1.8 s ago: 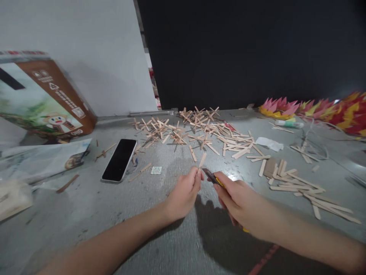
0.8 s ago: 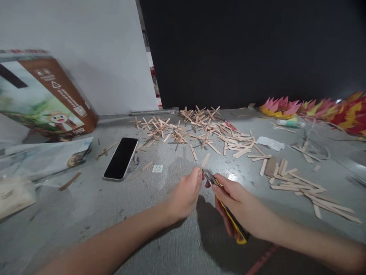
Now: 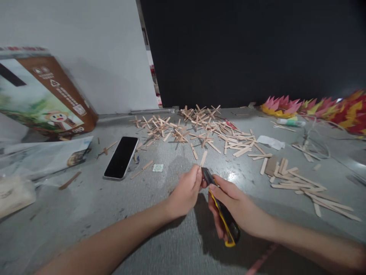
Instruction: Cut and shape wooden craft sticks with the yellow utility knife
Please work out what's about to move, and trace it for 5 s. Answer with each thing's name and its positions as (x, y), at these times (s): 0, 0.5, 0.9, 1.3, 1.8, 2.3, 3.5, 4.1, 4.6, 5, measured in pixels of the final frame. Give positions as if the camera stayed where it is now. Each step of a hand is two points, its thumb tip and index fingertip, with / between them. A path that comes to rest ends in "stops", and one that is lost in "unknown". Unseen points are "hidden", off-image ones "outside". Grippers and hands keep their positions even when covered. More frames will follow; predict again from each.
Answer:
yellow and black utility knife: (222, 209) (223, 206) (224, 207) (224, 207) (224, 202) (222, 177) (228, 167) (226, 182) (220, 178) (216, 175)
wooden craft stick: (202, 163) (203, 162) (203, 162) (203, 163) (201, 160) (207, 163) (212, 170) (202, 161) stops
left hand: (203, 170)/(203, 184) (204, 169)/(203, 181) (204, 170)/(202, 182) (204, 171)/(202, 184) (203, 167)/(202, 180) (206, 177)/(206, 184) (212, 177)/(209, 190) (204, 171)/(203, 182) stops
right hand: (207, 186)/(210, 196) (208, 185)/(213, 197) (208, 186)/(213, 196) (207, 186)/(212, 196) (209, 181)/(210, 190) (214, 175)/(206, 166) (212, 169)/(216, 167) (220, 173)/(210, 172) (218, 176)/(207, 174) (218, 179)/(208, 167)

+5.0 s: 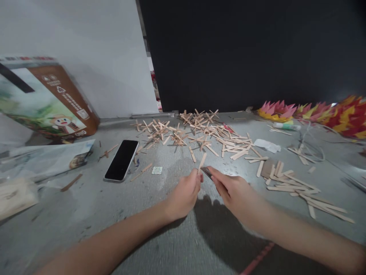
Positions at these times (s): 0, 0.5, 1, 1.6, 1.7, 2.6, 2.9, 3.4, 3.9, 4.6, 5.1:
yellow and black utility knife: (213, 177) (213, 183) (221, 204) (225, 179) (224, 177) (224, 180) (225, 181) (225, 181) (221, 171) (211, 173) (213, 174)
wooden craft stick: (201, 165) (201, 165) (198, 164) (198, 164) (202, 166) (209, 170) (205, 168) (209, 172) (195, 162) (204, 166) (207, 169)
left hand: (200, 175)/(201, 185) (200, 176)/(201, 185) (199, 174)/(199, 186) (201, 172)/(201, 185) (203, 177)/(202, 189) (208, 180)/(204, 194) (204, 174)/(200, 188) (209, 181)/(206, 194) (199, 169)/(196, 181) (202, 174)/(200, 187) (205, 177)/(200, 191)
right hand: (215, 181)/(205, 170) (213, 183)/(203, 173) (206, 180)/(203, 189) (208, 171)/(208, 172) (204, 176)/(207, 172) (208, 174)/(213, 181) (212, 174)/(217, 180) (208, 176)/(212, 179) (211, 173)/(207, 169) (213, 176)/(203, 169) (215, 175)/(204, 170)

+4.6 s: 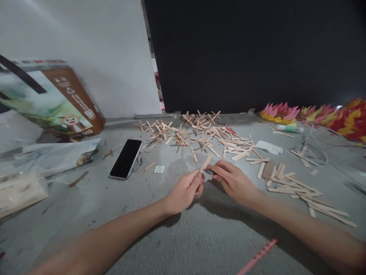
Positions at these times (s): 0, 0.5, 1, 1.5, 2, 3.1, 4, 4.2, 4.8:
wooden craft stick: (205, 166) (208, 168) (211, 170) (213, 172) (214, 175) (211, 170) (217, 179) (218, 183) (213, 172)
left hand: (203, 174)/(201, 186) (206, 177)/(201, 190) (207, 179)/(202, 192) (209, 180)/(202, 193) (210, 182)/(203, 196) (208, 178)/(203, 192) (213, 184)/(206, 198) (213, 185)/(206, 199) (209, 179)/(204, 192)
right hand: (214, 176)/(204, 169) (216, 175)/(205, 170) (218, 174)/(208, 172) (219, 174)/(211, 176) (219, 174)/(213, 178) (221, 170)/(216, 177) (218, 173)/(214, 181) (217, 176)/(213, 182) (220, 171)/(214, 176)

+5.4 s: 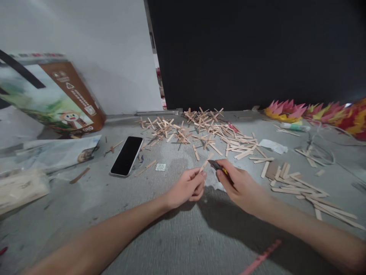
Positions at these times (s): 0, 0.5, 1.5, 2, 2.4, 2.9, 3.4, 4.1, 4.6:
yellow and black utility knife: (224, 173) (225, 180) (235, 202) (233, 199) (232, 188) (231, 180) (227, 182) (237, 193) (232, 202)
wooden craft stick: (204, 164) (204, 163) (205, 164) (204, 162) (206, 165) (207, 166) (208, 167) (213, 170) (208, 165)
left hand: (209, 172)/(201, 182) (208, 172)/(202, 188) (207, 172)/(200, 188) (207, 171)/(200, 186) (208, 174)/(200, 190) (210, 177)/(203, 194) (211, 177)/(205, 194) (214, 179)/(206, 200) (208, 174)/(203, 194)
right hand: (219, 173)/(214, 171) (216, 179)/(213, 184) (211, 181)/(215, 190) (212, 176)/(211, 185) (219, 169)/(215, 174) (214, 177)/(209, 175) (218, 182)/(223, 189) (219, 184)/(227, 195) (212, 181)/(219, 192)

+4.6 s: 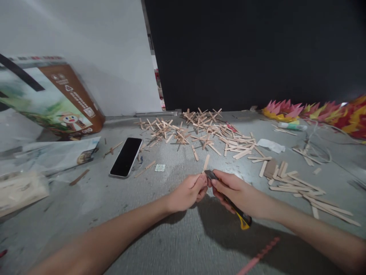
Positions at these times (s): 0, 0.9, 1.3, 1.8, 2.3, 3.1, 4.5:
yellow and black utility knife: (230, 201) (230, 202) (227, 199) (232, 203) (230, 203) (239, 209) (237, 203)

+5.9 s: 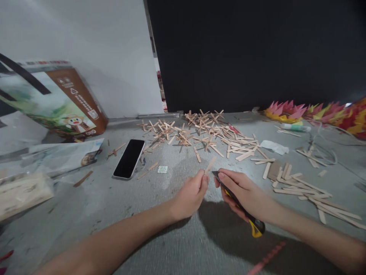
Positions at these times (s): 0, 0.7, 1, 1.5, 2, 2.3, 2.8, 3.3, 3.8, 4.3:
yellow and black utility knife: (240, 204) (239, 207) (234, 210) (233, 209) (233, 207) (233, 206) (231, 182) (230, 184) (225, 183) (220, 182)
wooden craft stick: (210, 166) (213, 169) (213, 169) (212, 168) (213, 168) (213, 167) (214, 171) (215, 173) (213, 175) (216, 172)
left hand: (209, 176)/(209, 187) (210, 179)/(211, 188) (210, 179)/(209, 189) (210, 178)/(210, 189) (211, 178)/(209, 191) (211, 177)/(209, 191) (212, 180)/(211, 190) (213, 182)/(217, 187) (214, 182)/(215, 190) (213, 182)/(212, 192)
right hand: (218, 175)/(218, 188) (215, 176)/(218, 191) (213, 180)/(216, 193) (214, 178)/(217, 192) (214, 179)/(218, 194) (214, 179)/(218, 193) (217, 180)/(213, 175) (216, 181)/(211, 178) stops

